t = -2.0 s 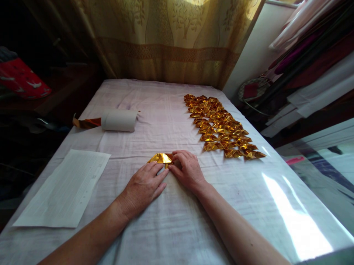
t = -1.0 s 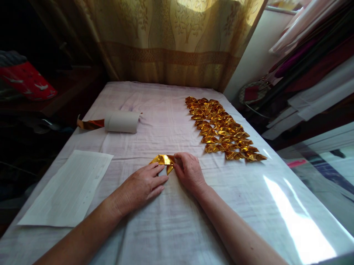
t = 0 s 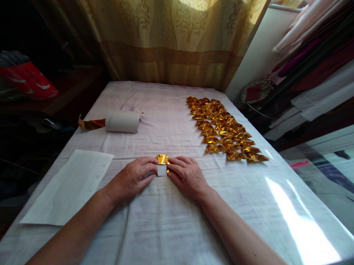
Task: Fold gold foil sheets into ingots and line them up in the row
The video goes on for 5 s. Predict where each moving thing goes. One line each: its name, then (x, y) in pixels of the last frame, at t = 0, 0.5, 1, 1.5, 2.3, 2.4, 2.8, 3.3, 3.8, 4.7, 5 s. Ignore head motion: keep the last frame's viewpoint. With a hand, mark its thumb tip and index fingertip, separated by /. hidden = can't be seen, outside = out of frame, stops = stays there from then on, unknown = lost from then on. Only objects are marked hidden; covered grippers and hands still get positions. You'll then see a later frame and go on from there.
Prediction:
left hand: (152, 173)/(158, 174) (154, 172)/(158, 167) (154, 167)/(156, 165) (155, 169)/(155, 169) (154, 164)/(153, 166) (153, 164)/(154, 164) (155, 166)/(160, 162) (155, 167)/(160, 161) (157, 180)/(164, 166) (153, 173)/(160, 165) (158, 168)/(158, 164)
right hand: (169, 173)/(165, 167) (166, 178)/(166, 168) (165, 175)/(165, 167) (170, 168)/(168, 168) (172, 162)/(170, 161) (172, 162)/(170, 161) (165, 168)/(162, 158) (165, 175)/(167, 158) (164, 176)/(167, 157) (167, 178)/(168, 160) (171, 175)/(169, 161)

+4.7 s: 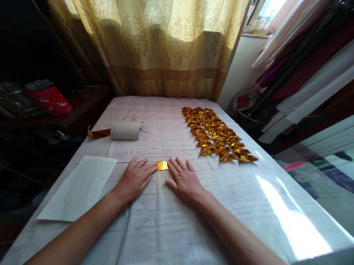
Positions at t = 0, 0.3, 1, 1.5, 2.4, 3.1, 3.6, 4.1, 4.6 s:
gold foil ingot: (162, 166) (163, 166) (167, 160) (169, 159) (171, 162) (175, 165) (211, 158) (212, 161) (210, 160)
left hand: (152, 175)/(159, 168) (157, 170)/(157, 167) (159, 160)/(158, 162) (160, 159)/(161, 160) (162, 163)/(163, 165) (169, 166)/(167, 168) stops
right hand: (165, 180)/(167, 163) (169, 177)/(167, 164) (175, 160)/(170, 160) (179, 160)/(176, 161) (179, 161)/(176, 164) (184, 161)/(183, 162) (217, 153)/(216, 154) (218, 157)/(217, 156) (219, 159)/(216, 156)

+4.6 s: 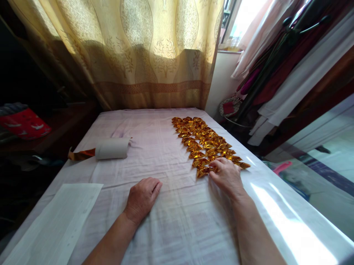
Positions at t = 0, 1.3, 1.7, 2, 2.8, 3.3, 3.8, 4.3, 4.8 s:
gold foil sheet with white back: hidden (120, 147) (148, 163) (155, 182) (152, 191) (154, 173) (151, 196) (149, 189) (151, 189)
left hand: (159, 183)/(158, 187) (121, 155)/(120, 145) (141, 171)/(141, 163) (150, 184)/(151, 181) (147, 177)/(148, 173) (141, 169)/(148, 164) (151, 203)/(155, 194) (146, 187)/(146, 175) (144, 186)/(142, 182)
right hand: (213, 170)/(209, 167) (169, 184)/(165, 186) (173, 181)/(168, 168) (171, 182)/(176, 161) (160, 177)/(155, 178) (164, 166)/(160, 164) (163, 203)/(158, 205) (154, 181)/(151, 175) (155, 180)/(156, 177)

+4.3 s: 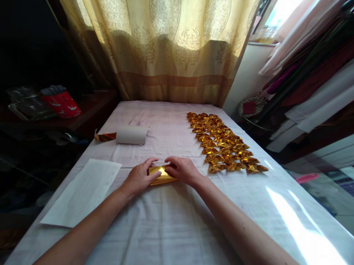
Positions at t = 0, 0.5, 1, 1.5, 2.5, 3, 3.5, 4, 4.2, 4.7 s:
gold foil sheet with white back: (161, 174) (163, 175) (164, 177) (164, 174) (166, 173) (167, 172) (163, 173) (164, 171) (166, 171) (168, 171)
left hand: (160, 172)/(159, 162) (157, 171)/(155, 168) (158, 170)/(157, 168) (156, 165)/(154, 163) (156, 165)/(156, 164) (162, 171)/(159, 170) (162, 172)/(159, 171) (163, 178)/(159, 171) (163, 179)/(158, 172) (169, 178)/(160, 171)
right hand: (167, 169)/(164, 163) (168, 168)/(168, 166) (170, 170)/(170, 169) (173, 166)/(172, 170) (174, 164)/(172, 167) (175, 165)/(173, 166) (165, 168)/(163, 170) (168, 178)/(169, 176) (177, 178)/(176, 174) (177, 178)/(176, 175)

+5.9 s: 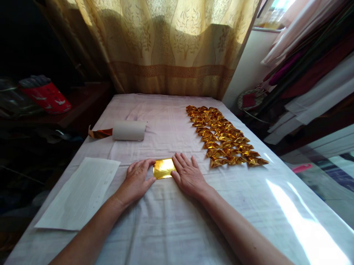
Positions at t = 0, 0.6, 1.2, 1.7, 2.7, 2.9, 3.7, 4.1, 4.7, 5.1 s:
left hand: (151, 176)/(155, 164) (164, 175)/(166, 173) (164, 172)/(165, 172) (159, 167)/(158, 169) (157, 166)/(157, 165) (160, 168)/(163, 167) (172, 182)/(173, 171) (171, 181)/(173, 171) (172, 182)/(174, 171) (168, 182)/(169, 171)
right hand: (171, 171)/(171, 158) (173, 171)/(174, 157) (175, 173)/(175, 174) (178, 167)/(180, 171) (177, 164)/(181, 169) (177, 164)/(181, 169) (177, 164)/(181, 168) (176, 165)/(180, 164) (180, 166)/(179, 167) (180, 166)/(179, 167)

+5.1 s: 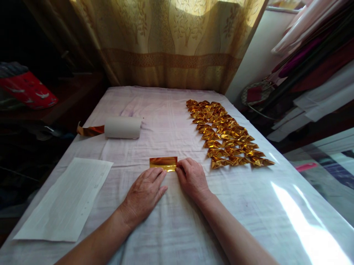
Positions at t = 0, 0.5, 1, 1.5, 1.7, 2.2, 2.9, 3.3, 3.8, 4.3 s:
gold foil sheet with white back: (164, 164) (164, 164) (163, 164) (163, 165) (164, 166) (165, 169) (160, 182) (158, 180) stops
left hand: (165, 186)/(166, 173) (154, 185)/(155, 173) (152, 182)/(155, 173) (151, 181)/(155, 174) (152, 181)/(154, 174) (151, 180)/(153, 172) (147, 176)/(147, 172) (146, 174)/(143, 167) (145, 173)/(139, 167) (145, 173)/(142, 164)
right hand: (178, 167)/(177, 168) (178, 167)/(178, 168) (163, 191)/(161, 172) (180, 171)/(178, 160) (178, 171)/(175, 162) (181, 172)/(178, 171) (175, 175)/(173, 168) (175, 176)/(174, 163) (171, 182)/(165, 176) (172, 178)/(171, 164)

